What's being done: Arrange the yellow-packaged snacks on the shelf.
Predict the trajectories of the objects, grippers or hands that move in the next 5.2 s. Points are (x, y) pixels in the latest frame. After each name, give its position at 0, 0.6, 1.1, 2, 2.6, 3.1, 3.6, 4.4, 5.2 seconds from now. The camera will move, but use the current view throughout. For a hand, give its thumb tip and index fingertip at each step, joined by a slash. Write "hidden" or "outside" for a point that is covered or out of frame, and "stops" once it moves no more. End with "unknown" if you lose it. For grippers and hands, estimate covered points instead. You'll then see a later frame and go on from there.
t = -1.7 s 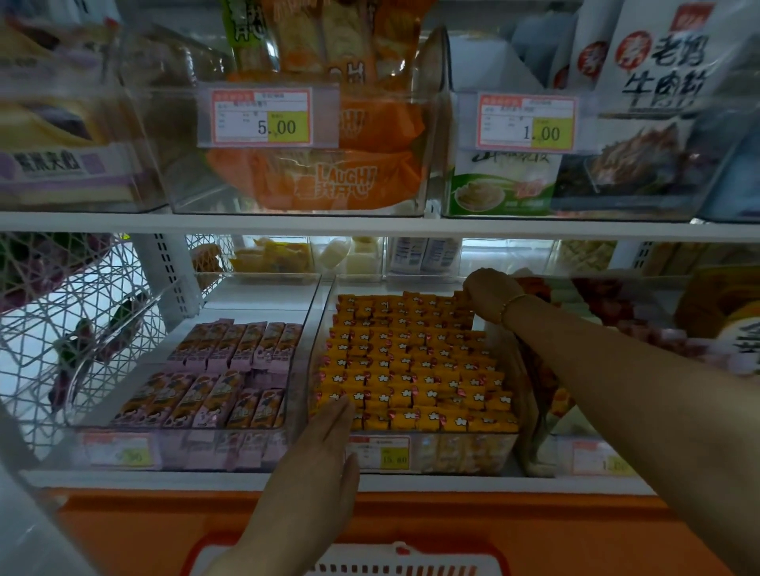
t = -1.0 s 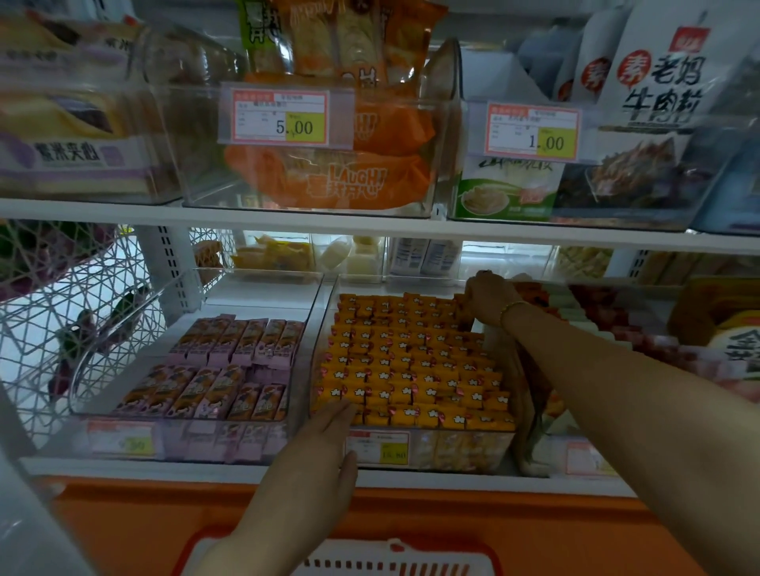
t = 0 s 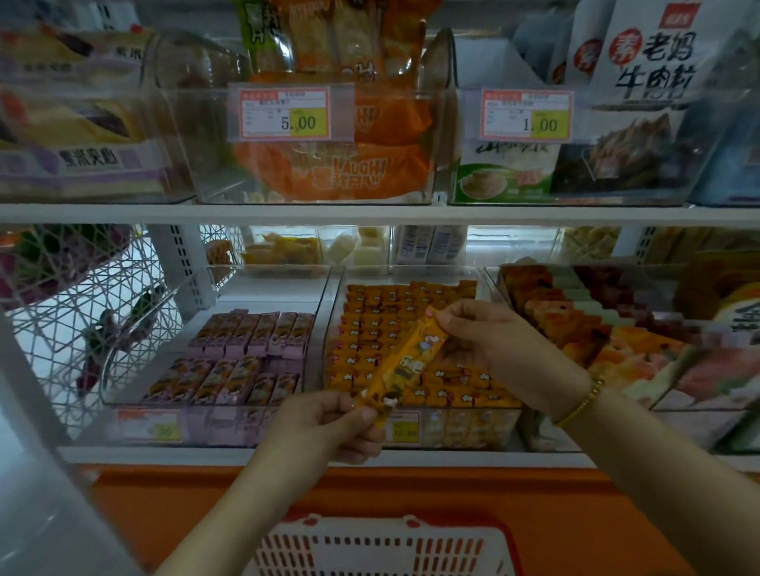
yellow snack packet: (403, 366) (415, 380) (411, 410) (389, 393) (475, 279) (473, 293) (467, 293) hidden hidden
left hand: (373, 409)/(374, 423) (372, 412)/(393, 436) (381, 410)/(420, 422) (391, 424)/(373, 405) (334, 392)/(331, 349) (340, 393)/(335, 344) (342, 397)/(337, 344) (341, 403)/(339, 348) (401, 392)/(372, 371)
right hand: (434, 316)/(429, 330) (434, 343)/(420, 349) (430, 401)/(422, 377) (396, 381)/(397, 366) (475, 271)/(469, 266) (489, 297)/(485, 299) (469, 300)/(472, 294) (478, 283)/(478, 281) (446, 298)/(445, 310)

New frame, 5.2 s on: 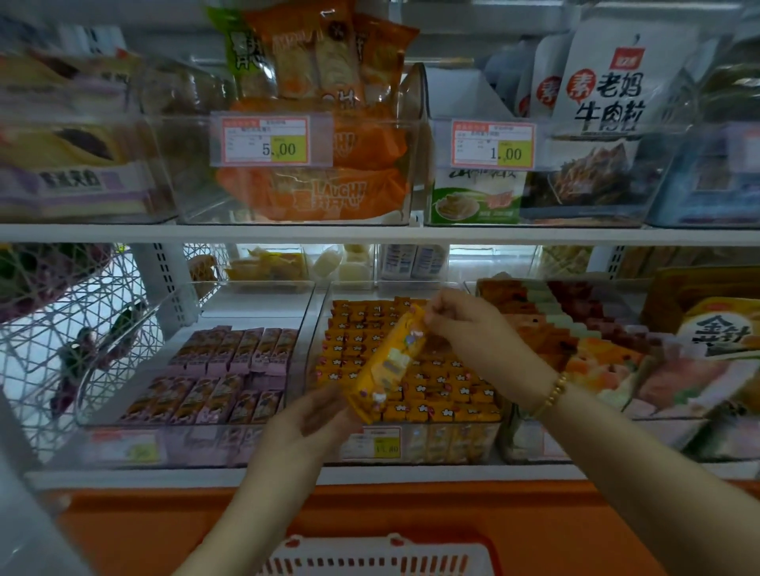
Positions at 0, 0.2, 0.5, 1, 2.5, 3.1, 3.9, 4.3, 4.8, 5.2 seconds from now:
yellow snack packet: (388, 363) (383, 374) (367, 394) (366, 398) outside outside hidden hidden hidden hidden
yellow snack packet: hidden hidden hidden hidden hidden hidden (434, 312) (438, 304) (346, 378) (351, 393)
left hand: (379, 407)/(353, 387) (332, 412)/(347, 410) (333, 426)/(334, 423) (320, 425)/(333, 428) outside (300, 434)/(294, 461) (302, 393)/(295, 350) (304, 391)/(296, 347) (334, 416)/(327, 380) (326, 438)/(319, 441)
right hand: (425, 314)/(423, 326) (419, 334)/(417, 345) (406, 358)/(396, 367) (399, 367)/(393, 374) outside (347, 567)/(374, 575) (440, 308)/(442, 301) (445, 295)/(446, 288) (384, 337)/(384, 347) (395, 352)/(381, 363)

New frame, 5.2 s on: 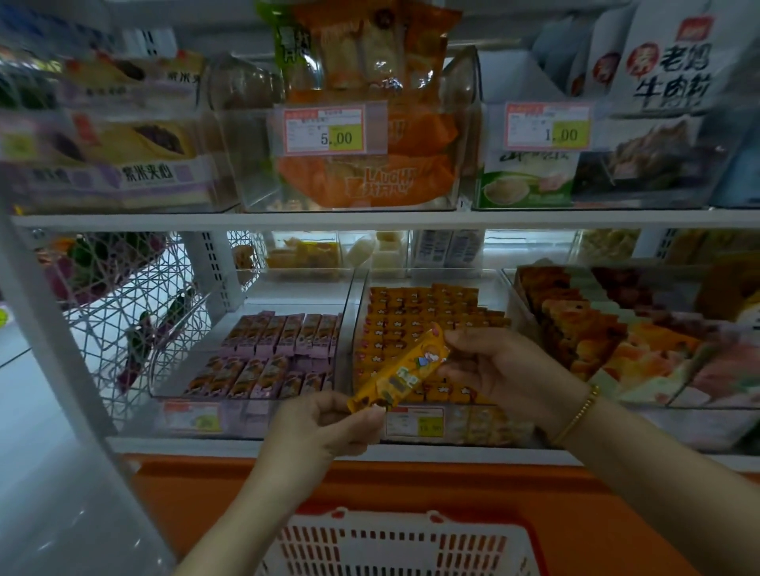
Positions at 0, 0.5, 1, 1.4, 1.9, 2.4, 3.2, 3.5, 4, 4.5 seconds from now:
yellow snack packet: (401, 372) (421, 383) (409, 392) (401, 391) (476, 279) (490, 300) hidden hidden hidden hidden
yellow snack packet: hidden hidden hidden hidden hidden hidden (463, 290) (451, 309) (414, 365) (429, 399)
left hand: (381, 412)/(373, 416) (373, 414)/(396, 423) (381, 396)/(430, 420) (414, 432)/(402, 426) (373, 379)/(340, 332) (373, 378)/(336, 338) (360, 386)/(336, 338) (364, 388)/(354, 338) (390, 396)/(397, 398) (399, 431)/(387, 439)
right hand: (443, 334)/(429, 345) (445, 366)/(428, 344) (444, 408)/(453, 381) (424, 362)/(412, 358) (479, 282)/(478, 261) (487, 302)/(491, 294) (465, 280)/(470, 275) (449, 280)/(443, 264) (439, 325)/(431, 335) (458, 360)/(464, 372)

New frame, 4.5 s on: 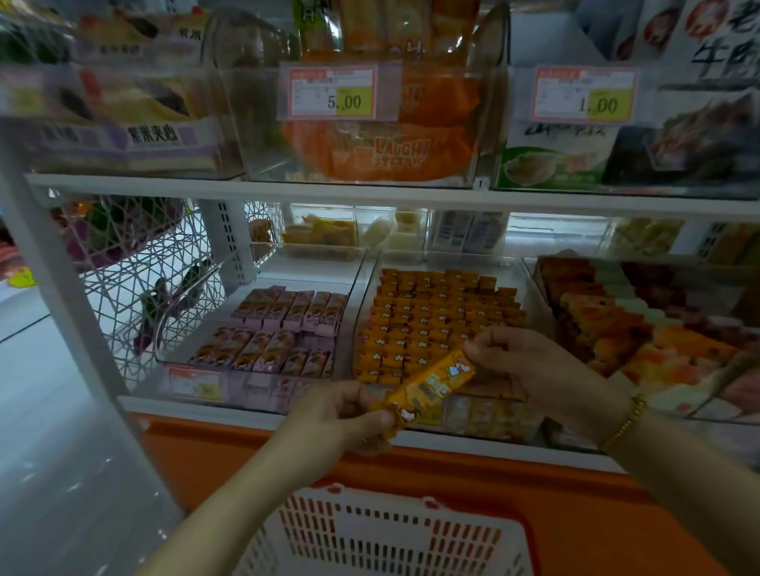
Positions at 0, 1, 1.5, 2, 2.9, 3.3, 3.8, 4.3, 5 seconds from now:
yellow snack packet: (427, 387) (413, 367) (405, 386) (411, 365) (487, 277) (471, 281) hidden hidden hidden
yellow snack packet: hidden hidden hidden hidden hidden hidden (467, 274) (434, 328) (429, 350)
left hand: (393, 417)/(380, 424) (345, 376)/(384, 398) (391, 403)/(406, 400) (408, 390)/(402, 350) (382, 357)/(333, 312) (371, 355)/(344, 306) (366, 360)/(347, 314) (401, 368)/(395, 348) (377, 367)/(393, 376)
right hand: (462, 349)/(467, 362) (451, 377)/(429, 344) (446, 377)/(422, 352) (436, 342)/(433, 342) (490, 268)/(485, 271) (473, 268)/(478, 266) (476, 263)/(474, 258) (474, 293)/(475, 301) (465, 305)/(445, 325)

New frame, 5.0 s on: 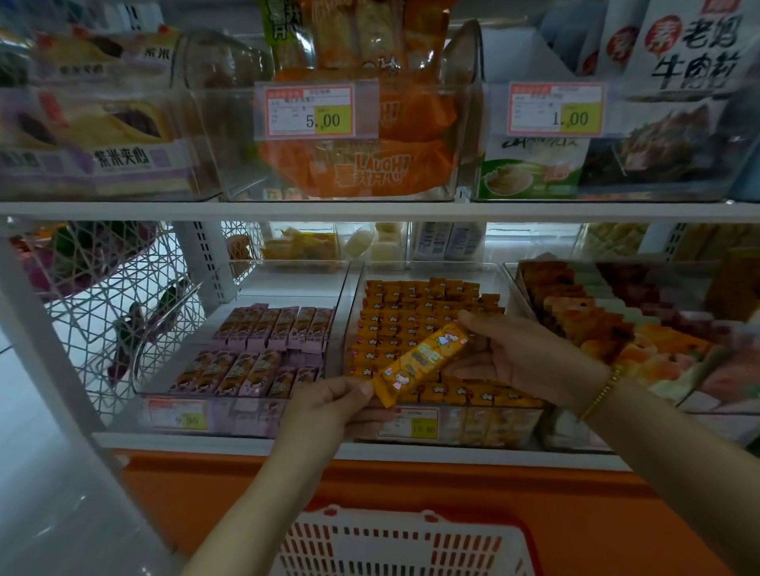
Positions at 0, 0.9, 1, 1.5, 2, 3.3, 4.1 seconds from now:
yellow snack packet: (420, 363) (424, 376) (416, 379) (406, 369) (474, 265) hidden hidden
yellow snack packet: hidden hidden hidden hidden hidden (436, 285) (411, 353)
left hand: (370, 384)/(386, 392) (378, 384)/(425, 397) (385, 378)/(421, 397) (401, 403)/(392, 364) (332, 379)/(306, 342) (335, 386)/(332, 349) (377, 391)/(380, 385)
right hand: (453, 316)/(434, 336) (455, 387)/(467, 360) (448, 386)/(459, 361) (422, 348)/(415, 344) (481, 264)/(486, 258) (440, 277)/(439, 281) (444, 320)/(435, 330)

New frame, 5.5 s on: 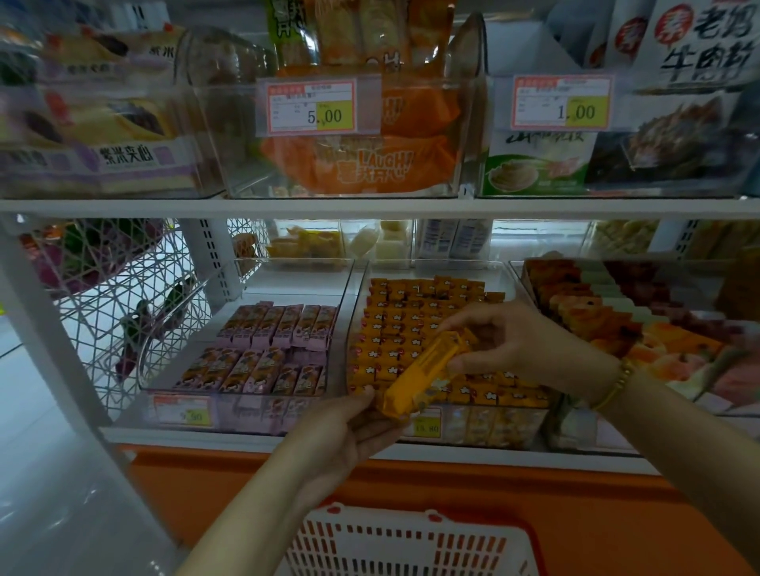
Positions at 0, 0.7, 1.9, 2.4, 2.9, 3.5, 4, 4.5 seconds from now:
yellow snack packet: (426, 373) (407, 363) (443, 287) hidden hidden hidden hidden hidden
yellow snack packet: hidden hidden hidden (414, 289) (415, 290) (416, 368) stops
left hand: (376, 391)/(397, 397) (397, 387)/(389, 372) (348, 371)/(338, 329) (350, 366)/(352, 332) (356, 369)/(346, 324) (379, 401)/(388, 417) (376, 396)/(396, 416) (365, 392)/(391, 402)
right hand: (452, 371)/(434, 337) (442, 329)/(429, 322) (435, 290)/(441, 294) (416, 293)/(423, 293) (423, 271)/(421, 272) (449, 319)/(447, 327) (452, 310)/(441, 326) (439, 351)/(427, 344)

